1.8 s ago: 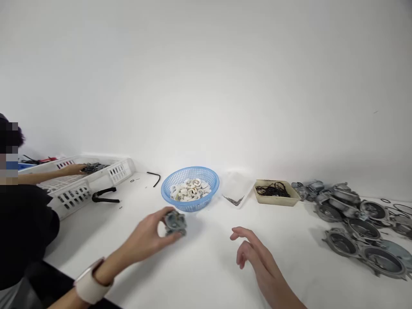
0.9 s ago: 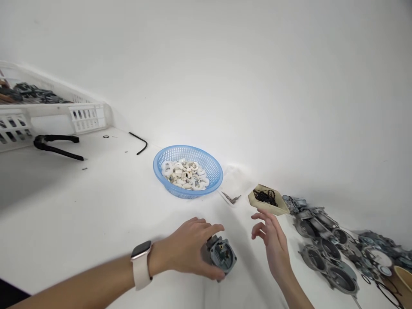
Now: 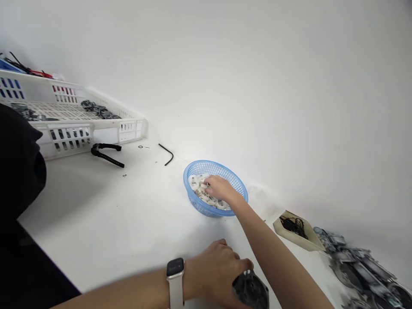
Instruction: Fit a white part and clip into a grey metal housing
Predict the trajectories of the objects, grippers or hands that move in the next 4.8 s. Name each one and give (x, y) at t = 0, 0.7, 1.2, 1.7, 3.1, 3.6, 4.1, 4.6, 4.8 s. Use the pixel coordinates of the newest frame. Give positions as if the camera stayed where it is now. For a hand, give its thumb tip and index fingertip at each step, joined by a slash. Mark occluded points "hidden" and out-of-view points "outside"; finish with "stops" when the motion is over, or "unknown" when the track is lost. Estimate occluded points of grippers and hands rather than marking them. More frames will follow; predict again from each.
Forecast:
grey metal housing: (251, 291) (253, 290) (253, 289) (255, 294) (257, 293) stops
white plastic ring-shaped part: hidden (273, 292) (261, 292) (259, 291) (258, 289) (256, 291) (257, 291) (259, 293) (258, 294)
left hand: outside/(246, 274) outside/(251, 276) outside/(249, 280) outside/(233, 288) outside/(264, 284) (258, 307)/(263, 282) (256, 304)/(266, 283) outside/(258, 278) outside/(257, 280)
right hand: (203, 188)/(205, 185) outside/(262, 276) outside/(256, 284) (289, 283)/(273, 257) (267, 225)/(265, 225) (271, 279)/(268, 278) (272, 277)/(269, 275) (270, 290)/(263, 275) (271, 304)/(264, 275)

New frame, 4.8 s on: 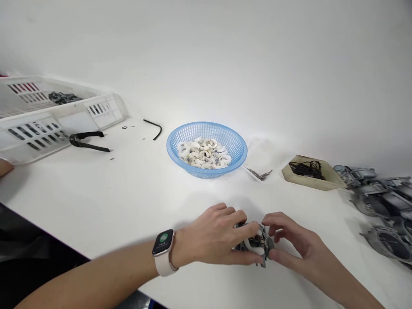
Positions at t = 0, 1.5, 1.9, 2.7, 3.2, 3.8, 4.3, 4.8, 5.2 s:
left hand: (264, 263)/(254, 230) (263, 264)/(257, 229) (259, 253)/(259, 232) (259, 253)/(258, 232) (263, 272)/(257, 227) (260, 266)/(259, 227) (258, 263)/(260, 227) stops
right hand: (270, 248)/(264, 224) (268, 244)/(262, 224) (268, 245)/(263, 224) (270, 245)/(263, 229) (268, 249)/(262, 232) (270, 258)/(262, 240) (270, 253)/(262, 239) stops

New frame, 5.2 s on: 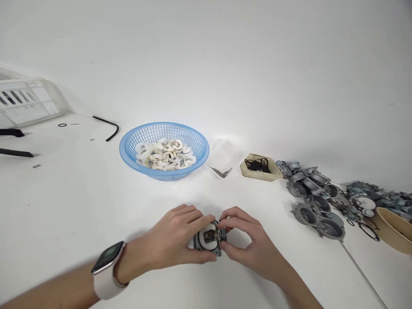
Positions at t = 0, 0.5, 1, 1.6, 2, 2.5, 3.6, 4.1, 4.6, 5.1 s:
left hand: (213, 255)/(216, 222) (213, 258)/(216, 222) (213, 256)/(216, 222) (214, 257)/(217, 221) (213, 256)/(217, 222) (214, 256)/(217, 222) (216, 261)/(216, 222) (219, 266)/(214, 226) stops

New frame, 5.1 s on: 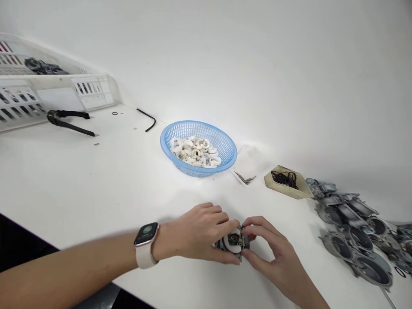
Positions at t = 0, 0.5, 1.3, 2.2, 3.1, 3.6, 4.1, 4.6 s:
grey metal housing: (233, 241) (233, 241) (233, 239) (238, 242) outside outside outside hidden
left hand: (241, 269)/(237, 228) (240, 267)/(237, 228) (238, 261)/(238, 224) (229, 212)/(234, 208) (222, 224)/(232, 210) (222, 223)/(232, 208) (225, 229)/(237, 212) (226, 227)/(228, 220)
right hand: (247, 247)/(244, 237) (247, 247)/(243, 235) (247, 244)/(242, 232) (228, 268)/(227, 220) unknown

